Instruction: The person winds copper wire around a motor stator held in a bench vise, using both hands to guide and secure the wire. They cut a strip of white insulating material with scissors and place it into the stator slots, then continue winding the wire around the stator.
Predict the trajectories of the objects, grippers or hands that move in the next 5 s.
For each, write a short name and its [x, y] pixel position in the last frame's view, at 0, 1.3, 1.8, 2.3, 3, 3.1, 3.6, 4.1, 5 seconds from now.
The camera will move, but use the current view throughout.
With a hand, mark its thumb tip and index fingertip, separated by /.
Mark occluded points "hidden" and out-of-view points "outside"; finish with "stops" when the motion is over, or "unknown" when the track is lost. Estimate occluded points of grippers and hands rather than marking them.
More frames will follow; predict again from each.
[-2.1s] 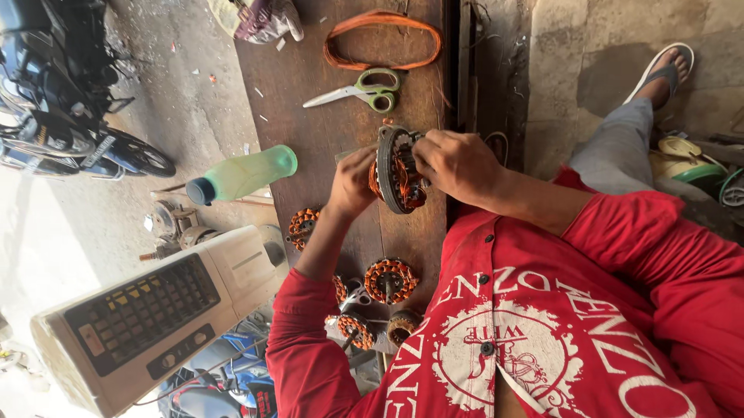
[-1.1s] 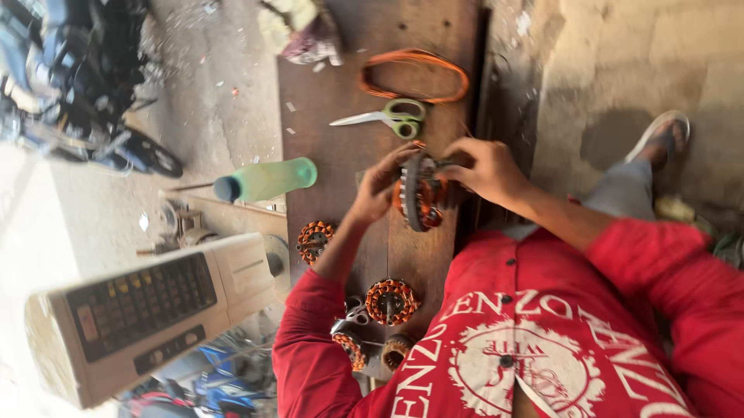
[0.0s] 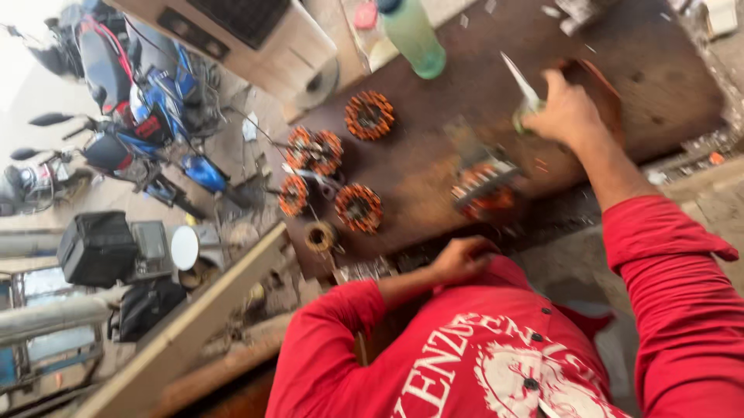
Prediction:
green-handled scissors: [530, 99] hidden hidden hidden [704, 277] [700, 280] [741, 297] [689, 326] [675, 311]
wide white insulation sheet: hidden hidden hidden hidden [711, 218] [682, 220] [650, 265] [667, 219] [665, 209]
left hand: [488, 260]/[491, 252] [505, 234]/[503, 236] [572, 225]/[574, 225] [616, 248]/[616, 243] [656, 301]/[655, 301] [658, 299]/[656, 301] [636, 272]/[635, 269] [658, 248]/[660, 245] [660, 241]/[662, 234]

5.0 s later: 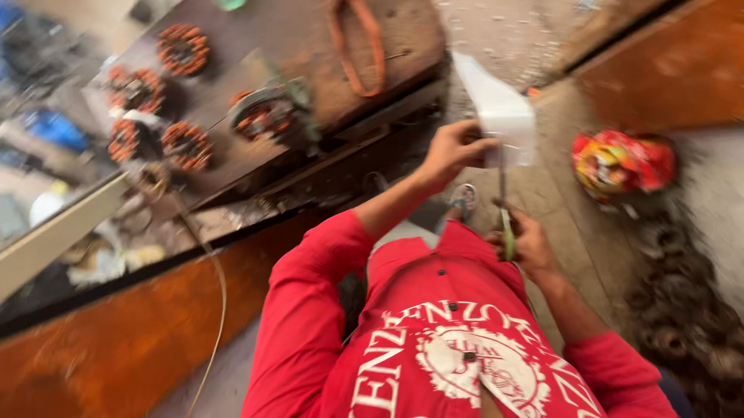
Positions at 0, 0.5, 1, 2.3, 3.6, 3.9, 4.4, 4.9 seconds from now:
green-handled scissors: [503, 203] [498, 207] [494, 220] [502, 220] [495, 211] [493, 213] [479, 215] [471, 211]
wide white insulation sheet: [500, 110] [492, 119] [493, 139] [502, 128] [495, 145] [487, 151] [473, 158] [473, 187]
left hand: [494, 141]/[497, 135] [484, 135]/[485, 135] [481, 140]/[483, 143] [490, 152]/[493, 157] [484, 149]/[488, 154] [477, 145]/[477, 152] [459, 157]/[463, 157] [456, 171]/[452, 170]
right hand: [497, 236]/[498, 202] [482, 239]/[489, 202] [481, 251]/[484, 220] [479, 250]/[485, 226] [475, 241]/[482, 213] [470, 245]/[479, 213] [465, 248]/[464, 210] [461, 252]/[463, 223]

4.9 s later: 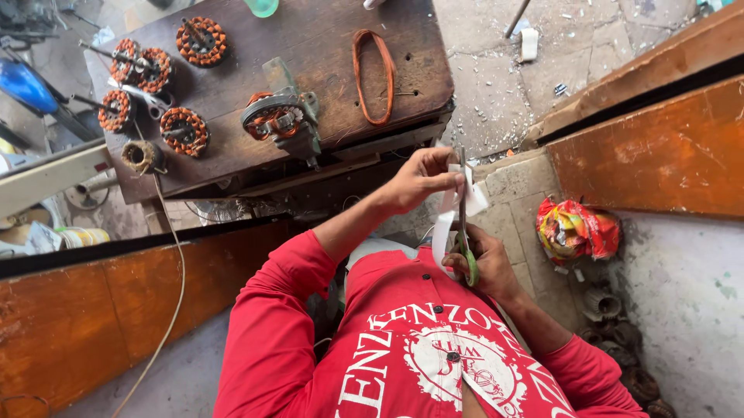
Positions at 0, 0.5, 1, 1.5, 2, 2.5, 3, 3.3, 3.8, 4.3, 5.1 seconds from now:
green-handled scissors: [463, 221] [493, 192] [454, 231] [479, 224] [273, 219] [248, 243] [235, 203] [235, 182] [283, 204] stops
wide white insulation sheet: [474, 197] [364, 193] hidden hidden hidden hidden hidden hidden hidden hidden hidden
narrow white insulation strip: [443, 232] [408, 240] [364, 237] [305, 233] [220, 228] [199, 299] [158, 300] [162, 276] [204, 205] [232, 183] [233, 188]
left hand: [460, 179]/[456, 178] [344, 200]/[344, 198] [261, 92]/[271, 87] [275, 144]/[282, 145] [199, 222]/[206, 215] [160, 299]/[185, 273] [145, 296]/[172, 265] [209, 229]/[205, 210] [250, 173]/[253, 166] [260, 172]/[264, 167] [266, 175]/[269, 169]
right hand: [450, 259]/[451, 231] [476, 220]/[481, 203] [431, 239]/[448, 225] [444, 224]/[469, 212] [266, 250]/[262, 216] [254, 284]/[240, 241] [232, 237]/[233, 215] [232, 221]/[235, 190] [280, 224]/[280, 209] [274, 220]/[280, 205] [272, 222]/[280, 207]

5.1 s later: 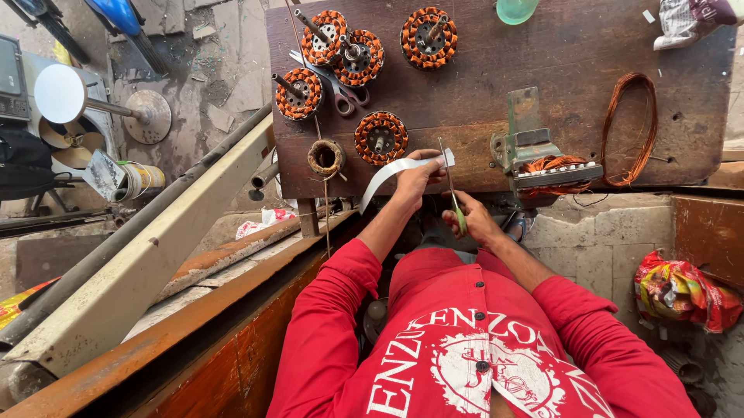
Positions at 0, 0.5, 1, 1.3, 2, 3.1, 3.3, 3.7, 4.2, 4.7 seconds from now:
green-handled scissors: [452, 192] [451, 194] [451, 195] [444, 193] [442, 196] [440, 199] [460, 198] [473, 136] [467, 118] [467, 118]
narrow white insulation strip: [395, 167] [396, 168] [389, 171] [382, 168] [379, 174] [375, 173] [384, 155] [407, 73] [380, 85] [380, 85]
small white insulation piece: hidden hidden hidden hidden hidden hidden hidden hidden [446, 126] [438, 140]
left hand: [438, 161]/[437, 154] [437, 162]/[437, 155] [430, 160]/[432, 153] [429, 162]/[429, 154] [427, 165]/[426, 158] [426, 166]/[425, 159] [440, 134]/[441, 124] [437, 96]/[439, 109] [409, 150]/[403, 145] [413, 158]/[412, 156]
right hand: [446, 214]/[444, 196] [444, 217]/[445, 197] [441, 217]/[441, 199] [438, 214]/[437, 197] [435, 218]/[435, 201] [433, 222]/[433, 201] [444, 212]/[450, 184] [462, 169]/[473, 149] [445, 139]/[442, 129] [436, 149]/[439, 140]

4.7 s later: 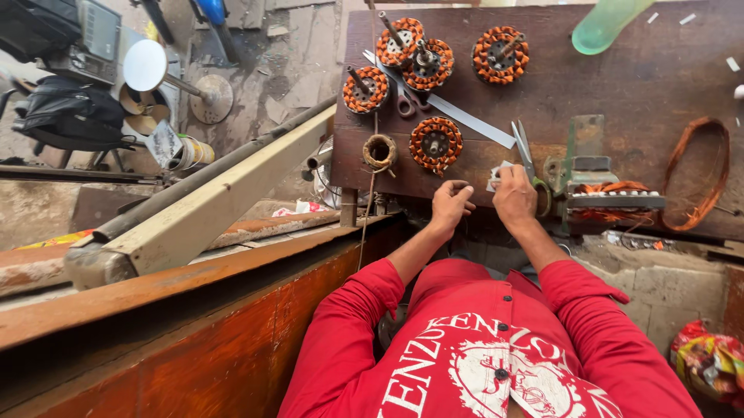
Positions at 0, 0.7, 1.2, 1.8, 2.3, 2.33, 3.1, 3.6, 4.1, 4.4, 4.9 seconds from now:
green-handled scissors: [528, 163] [528, 163] [528, 163] [528, 163] [528, 163] [507, 149] [481, 197] [481, 191] [488, 169] [510, 165] [510, 165]
small white insulation piece: [499, 174] [496, 188] [524, 220] [491, 204] [469, 183] [468, 180] [469, 177] [475, 171] [449, 164] [464, 169] [534, 229]
left hand: [470, 188]/[468, 185] [489, 195]/[494, 190] [514, 218]/[521, 210] [483, 199]/[490, 192] [470, 183]/[472, 174] [468, 181]/[470, 172] [464, 174]/[467, 168] [466, 171]/[468, 164] [453, 164]/[452, 158] [466, 173]/[466, 161] [525, 223]/[525, 209]
right hand: [495, 182]/[499, 174] [498, 210]/[505, 184] [530, 221]/[529, 215] [501, 199]/[497, 193] [493, 183]/[496, 171] [495, 183]/[502, 166] [473, 234]/[489, 186] [471, 226]/[488, 182] [481, 198]/[502, 169] [481, 194]/[494, 171] [542, 242]/[556, 230]

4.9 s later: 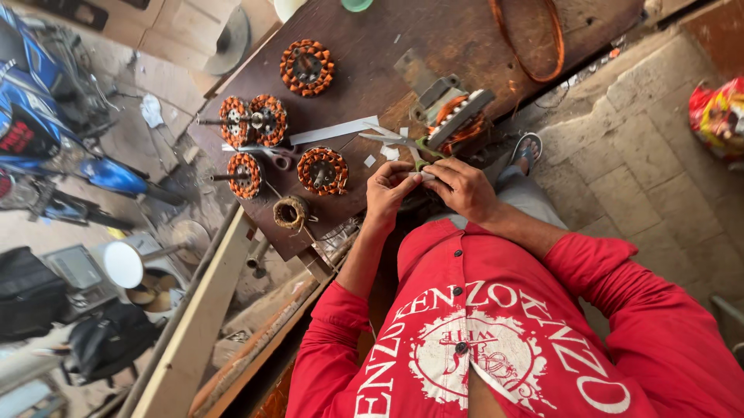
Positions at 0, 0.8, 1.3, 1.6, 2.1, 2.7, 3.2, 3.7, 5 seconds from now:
partly wound motor stator: [458, 120] [444, 113] [459, 115] [457, 114] [451, 123] [448, 123] [458, 122] [446, 121] [446, 123]
small white insulation piece: [420, 175] [487, 112] [512, 115] [512, 110] [512, 121] hidden hidden hidden hidden
left hand: [415, 174]/[411, 163] [467, 96]/[487, 70] [489, 108]/[511, 86] [496, 109]/[517, 84] [494, 112]/[517, 94] [449, 128]/[493, 115] [494, 128]/[515, 102] [448, 138]/[475, 117] [444, 152]/[462, 126]
right hand: [427, 182]/[426, 164] [488, 117]/[496, 109] [504, 130]/[518, 123] [506, 130]/[518, 117] [517, 125]/[524, 121] [495, 158]/[510, 145] [508, 155]/[520, 142] [496, 157]/[514, 137] [491, 155]/[507, 141]

